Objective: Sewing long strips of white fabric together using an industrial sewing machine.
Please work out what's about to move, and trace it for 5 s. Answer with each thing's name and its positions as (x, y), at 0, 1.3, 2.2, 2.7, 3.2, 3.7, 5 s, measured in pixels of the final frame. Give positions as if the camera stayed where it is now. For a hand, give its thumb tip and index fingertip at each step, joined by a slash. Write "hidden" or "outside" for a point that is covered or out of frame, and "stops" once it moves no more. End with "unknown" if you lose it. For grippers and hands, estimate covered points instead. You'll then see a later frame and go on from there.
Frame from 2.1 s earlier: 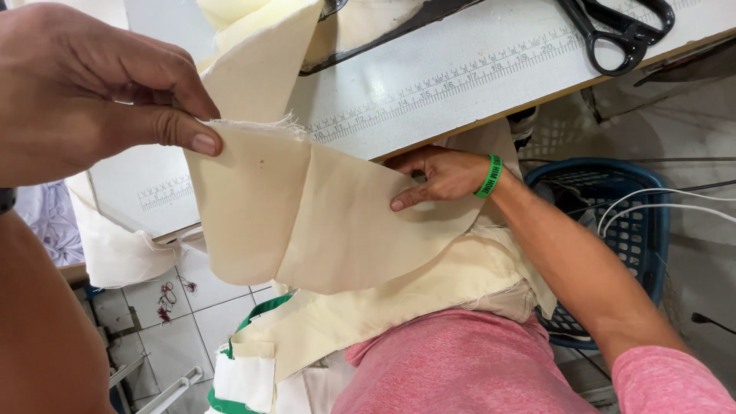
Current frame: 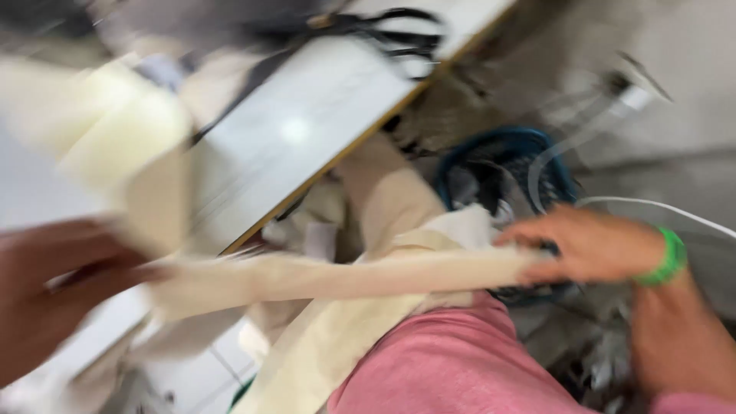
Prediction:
long cream fabric strip: (247, 276) (235, 248) (175, 193) (182, 204) (196, 205) (254, 219) (183, 177)
left hand: (187, 273)/(172, 286) (239, 193)/(205, 175) (236, 192)/(207, 165) (216, 161)/(183, 134) (195, 138)/(166, 112) (290, 276)/(293, 284) (217, 180)/(194, 174)
right hand: (520, 284)/(494, 239) (327, 284)/(347, 279) (242, 235)/(242, 199) (217, 199)/(220, 167) (199, 181)/(193, 139) (332, 253)/(343, 222) (306, 256)/(339, 252)

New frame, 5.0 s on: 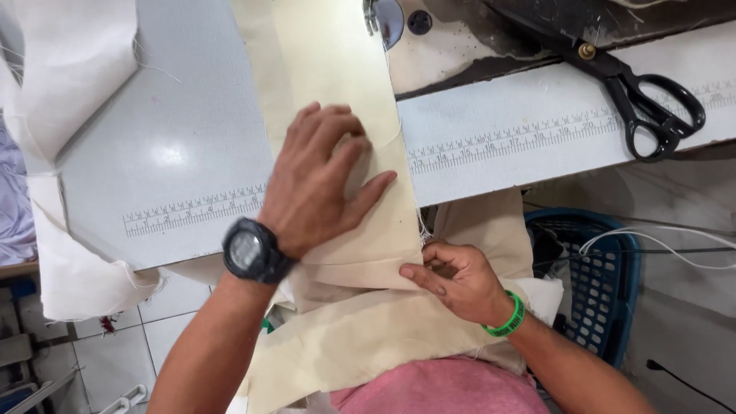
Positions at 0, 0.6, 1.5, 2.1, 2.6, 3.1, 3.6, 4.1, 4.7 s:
long cream fabric strip: (339, 144) (340, 139) (327, 102) (323, 107) (324, 121) (337, 128) (335, 135) stops
left hand: (387, 170)/(367, 153) (389, 164)/(382, 141) (394, 178)/(380, 153) (378, 143)/(370, 115) (372, 103)/(364, 78) (389, 220)/(385, 213) (374, 213)/(371, 213) (377, 215)/(373, 213) (373, 216)/(367, 218)
right hand: (405, 271)/(443, 285) (405, 268)/(442, 280) (401, 250)/(401, 207) (391, 195)/(390, 168) (391, 181)/(382, 132) (419, 240)/(422, 232) (407, 255)/(418, 254) (403, 252)/(421, 258) (421, 229)/(455, 255)

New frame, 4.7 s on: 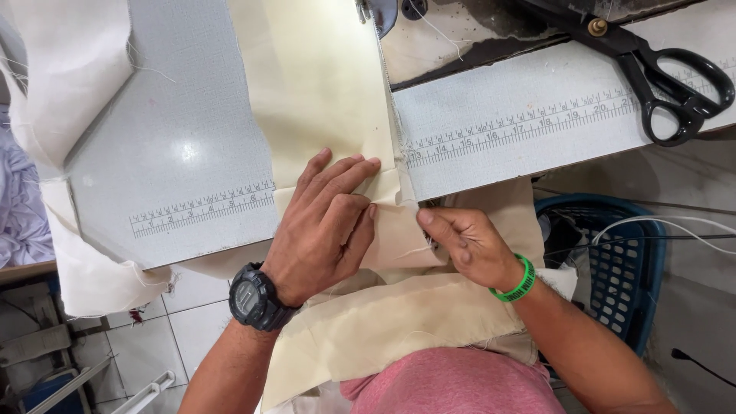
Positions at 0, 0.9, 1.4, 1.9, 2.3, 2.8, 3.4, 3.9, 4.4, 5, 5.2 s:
long cream fabric strip: (328, 127) (331, 131) (330, 128) (328, 128) (328, 125) (326, 121) (326, 121) (326, 119) (323, 107) (321, 101) (325, 97)
left hand: (369, 208)/(363, 210) (389, 207)/(382, 201) (399, 205)/(390, 186) (390, 202)/(389, 191) (378, 196)/(380, 192) (398, 206)/(396, 189) (393, 197)/(388, 184) (391, 196)/(390, 174) (383, 170)/(383, 146) (368, 127)/(375, 102) (365, 111)/(369, 87)
right hand: (423, 219)/(458, 245) (414, 250)/(424, 258) (415, 269)/(423, 227) (425, 237)/(415, 232) (431, 229)/(419, 229) (420, 234)/(424, 244) (416, 235)/(423, 244) (410, 235)/(422, 242) (401, 199)/(414, 202) (396, 146)/(399, 151) (393, 130)/(395, 136)

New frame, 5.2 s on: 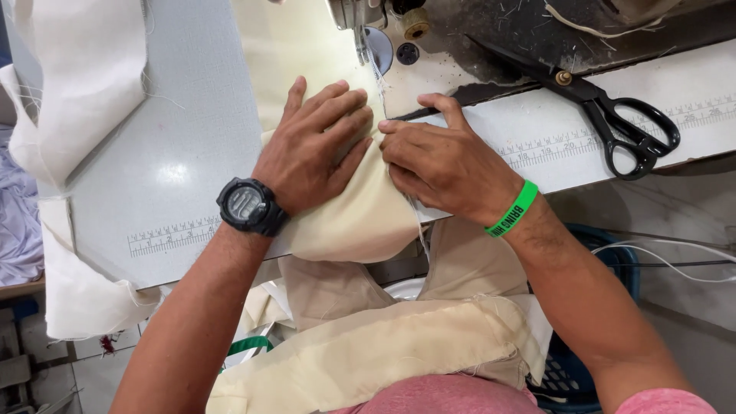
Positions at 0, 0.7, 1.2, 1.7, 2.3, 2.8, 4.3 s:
long cream fabric strip: (328, 127) (336, 144) (337, 159) (354, 244) (366, 266) (355, 238) (324, 145)
left hand: (365, 139)/(369, 119) (353, 92)/(357, 71) (342, 306)/(331, 294) (379, 297)/(372, 299) (391, 320)/(381, 330) (372, 319)/(365, 329) (394, 205)/(370, 169)
right hand: (389, 157)/(392, 162) (382, 111)/(385, 113) (453, 318)/(449, 276) (419, 303)/(415, 287) (434, 312)/(433, 299) (425, 326)/(424, 312) (399, 243)/(397, 208)

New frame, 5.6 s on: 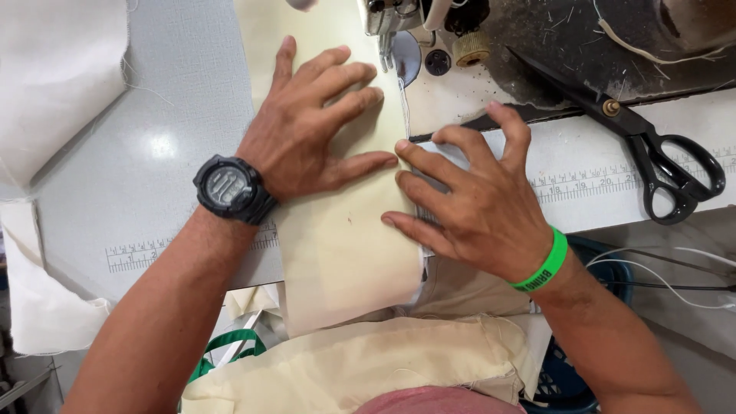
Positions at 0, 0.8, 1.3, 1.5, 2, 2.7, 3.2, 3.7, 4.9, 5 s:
long cream fabric strip: (339, 173) (347, 178) (349, 173) (348, 167) (337, 164) (330, 140) (329, 113) (332, 75) (313, 51) (312, 49)
left hand: (387, 155)/(374, 102) (392, 277)/(392, 264) (390, 286)/(401, 278) (401, 286)/(400, 282) (404, 234)/(390, 180) (394, 188)/(381, 136) (384, 143)/(372, 89) (383, 90)/(361, 37) (378, 90)/(372, 84) (379, 88)/(368, 87)
right hand: (379, 212)/(413, 184) (442, 286)/(452, 277) (446, 264)/(438, 267) (442, 273)/(444, 268) (418, 288)/(428, 264) (405, 237)/(423, 221) (396, 190)/(419, 177) (395, 140)/(420, 124) (411, 102)/(401, 82) (410, 103)/(402, 81)

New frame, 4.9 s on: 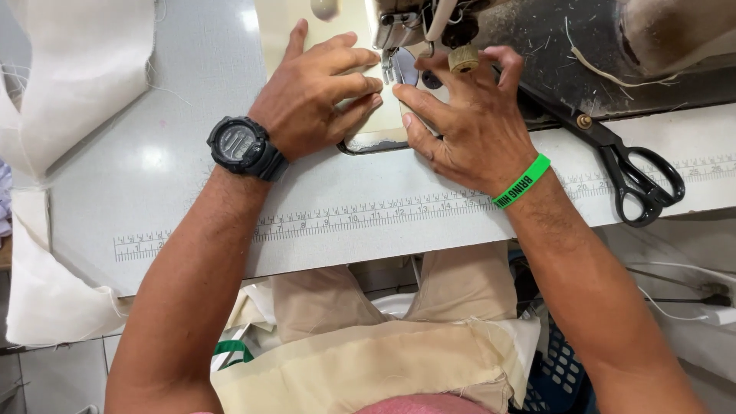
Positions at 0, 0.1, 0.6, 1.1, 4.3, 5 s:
long cream fabric strip: (322, 63) (321, 61) (328, 57) (331, 40) (322, 85) (329, 87)
left hand: (378, 101)/(373, 95) (379, 99)/(369, 98) (379, 87)/(371, 84) (376, 88)/(374, 84) (375, 126)/(344, 128) (307, 99)/(293, 124)
right hand: (408, 111)/(400, 93) (407, 112)/(401, 92) (415, 115)/(415, 83) (448, 138)/(460, 119) (593, 147)/(603, 129) (414, 179)/(455, 170)

